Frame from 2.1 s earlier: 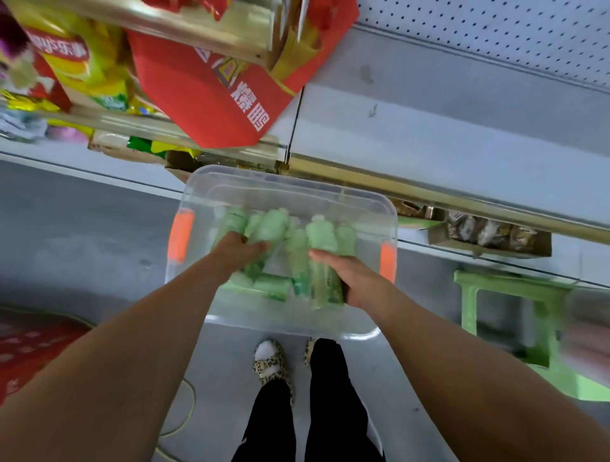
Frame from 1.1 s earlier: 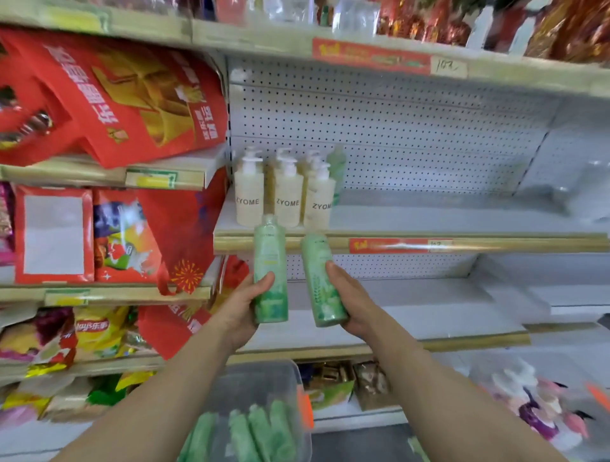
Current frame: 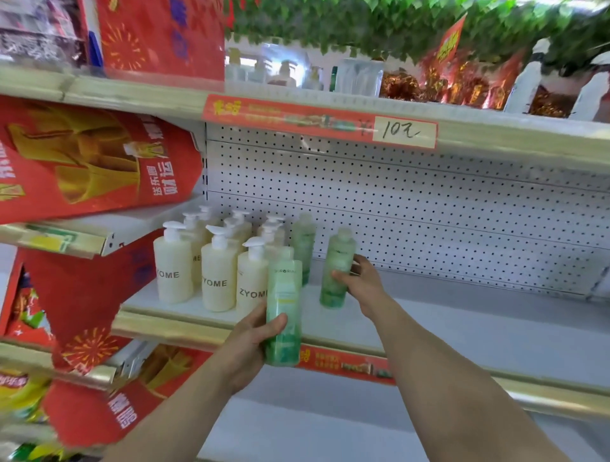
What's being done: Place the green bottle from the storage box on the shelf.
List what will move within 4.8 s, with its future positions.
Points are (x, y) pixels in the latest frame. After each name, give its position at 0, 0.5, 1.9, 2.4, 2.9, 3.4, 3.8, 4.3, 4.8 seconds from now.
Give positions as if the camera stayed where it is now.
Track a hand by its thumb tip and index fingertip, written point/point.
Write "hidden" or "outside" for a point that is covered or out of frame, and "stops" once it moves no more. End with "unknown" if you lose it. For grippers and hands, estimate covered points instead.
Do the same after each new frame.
green bottle: (336, 269) (336, 256) (330, 256) stops
green bottle: (283, 307) (292, 303) (305, 270) (297, 264) (298, 256) stops
left hand: (289, 319)/(292, 298) (301, 312)/(300, 294) (271, 280)/(267, 261) (271, 286)/(266, 259) (223, 265)/(220, 236) (83, 251)/(87, 229) (76, 379)/(72, 368) outside outside
right hand: (330, 274)/(344, 259) (329, 262)/(341, 247) (301, 256)/(314, 239) (294, 253)/(307, 233) (271, 238)/(302, 215) (139, 258)/(189, 231) (130, 386)/(172, 367) outside outside

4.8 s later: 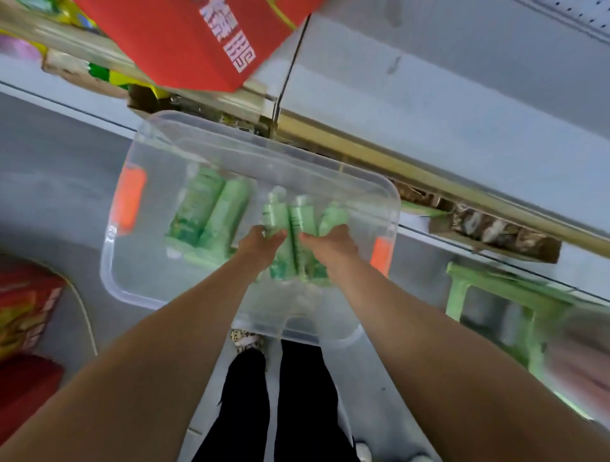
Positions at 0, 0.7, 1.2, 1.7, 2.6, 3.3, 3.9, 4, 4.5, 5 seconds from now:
green bottle: (330, 236) (324, 243) (323, 268) hidden hidden hidden hidden hidden hidden hidden
left hand: (285, 230)/(264, 228) (295, 240)/(273, 239) (280, 239)/(278, 234) unknown
right hand: (294, 230)/(334, 232) (301, 249)/(325, 237) (301, 271)/(307, 260) unknown

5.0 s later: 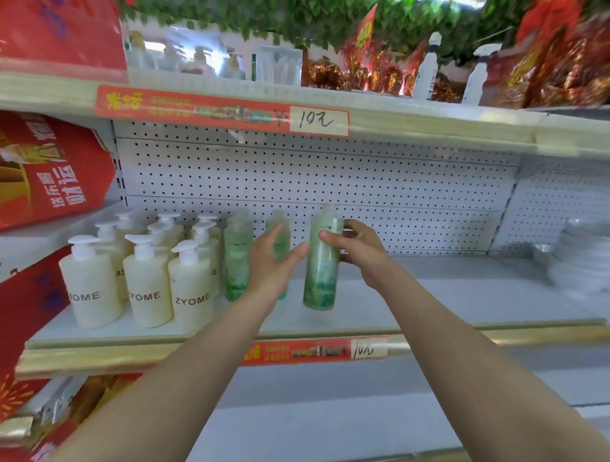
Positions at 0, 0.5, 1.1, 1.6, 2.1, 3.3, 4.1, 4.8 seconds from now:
green bottle: (323, 259) (319, 251) (309, 249) (311, 249) (303, 249) stops
left hand: (307, 242)/(284, 220) (292, 249)/(286, 231) (289, 247)/(287, 232) (291, 245)/(283, 228) (139, 229)/(106, 195) outside outside outside
right hand: (320, 235)/(328, 229) (314, 244)/(323, 229) (304, 242)/(314, 227) (308, 230)/(323, 220) (196, 215)/(231, 190) outside outside outside

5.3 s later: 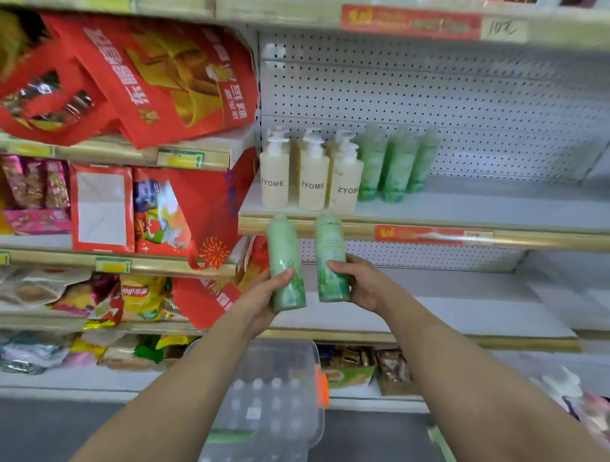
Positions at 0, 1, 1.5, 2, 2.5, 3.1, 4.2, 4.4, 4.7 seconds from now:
green bottle: (331, 257) (446, 170) (427, 175) stops
green bottle: (285, 263) (400, 187) (402, 189) (413, 178) (395, 168) (375, 177) stops
left hand: (295, 272)/(294, 265) (432, 188)/(407, 189) (430, 190)/(406, 189) (435, 182)/(423, 177) (383, 153)/(363, 145) (359, 179)/(354, 165) (279, 176)/(257, 165) (253, 225)/(232, 220) (232, 310)/(213, 316)
right hand: (324, 268)/(324, 262) (441, 186)/(445, 171) (423, 191)/(427, 175) (444, 144)/(443, 151) (397, 145)/(399, 143) (371, 165)/(381, 152) (303, 180)/(317, 158) (285, 233)/(297, 215) (267, 307)/(277, 302)

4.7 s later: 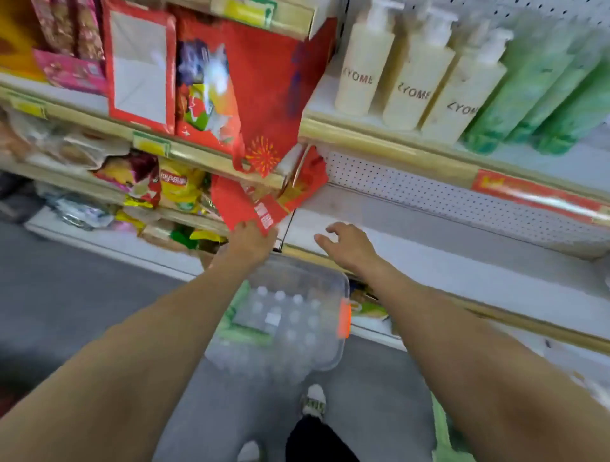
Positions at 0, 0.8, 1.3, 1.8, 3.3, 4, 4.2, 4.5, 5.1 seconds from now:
green bottle: (234, 304) (241, 294) (252, 301) (273, 263) (562, 131) outside outside outside outside
green bottle: (245, 334) (251, 330) (288, 327) (324, 284) (566, 111) (554, 109) stops
left hand: (275, 227)/(252, 226) (249, 303)/(228, 301) (262, 299)/(253, 306) (279, 270)/(279, 267) (592, 141)/(568, 124) outside outside outside outside
right hand: (315, 235)/(326, 230) (253, 342)/(261, 334) (287, 333)/(290, 340) (325, 288)/(316, 294) (551, 143)/(565, 112) outside outside outside outside

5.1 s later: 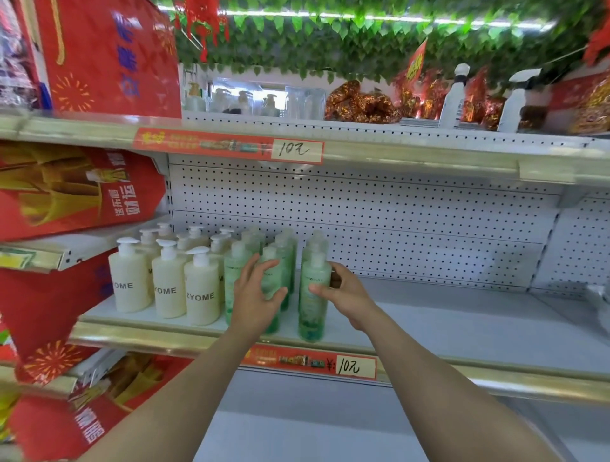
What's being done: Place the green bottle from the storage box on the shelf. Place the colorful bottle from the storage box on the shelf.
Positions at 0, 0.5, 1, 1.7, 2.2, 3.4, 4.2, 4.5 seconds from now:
Olay bottle with pink flower: hidden hidden outside outside outside outside outside (329, 433)
Olay bottle with green leaf: hidden hidden outside outside outside outside (456, 334) (385, 296)
left hand: (285, 289)/(278, 262) (283, 268)/(275, 251) (345, 346)/(327, 328) outside outside outside (401, 365)/(385, 376) (347, 340)/(334, 347)
right hand: (309, 287)/(318, 267) (325, 272)/(346, 256) (403, 360)/(428, 341) outside outside outside (463, 254)/(459, 264) (389, 236)/(390, 242)

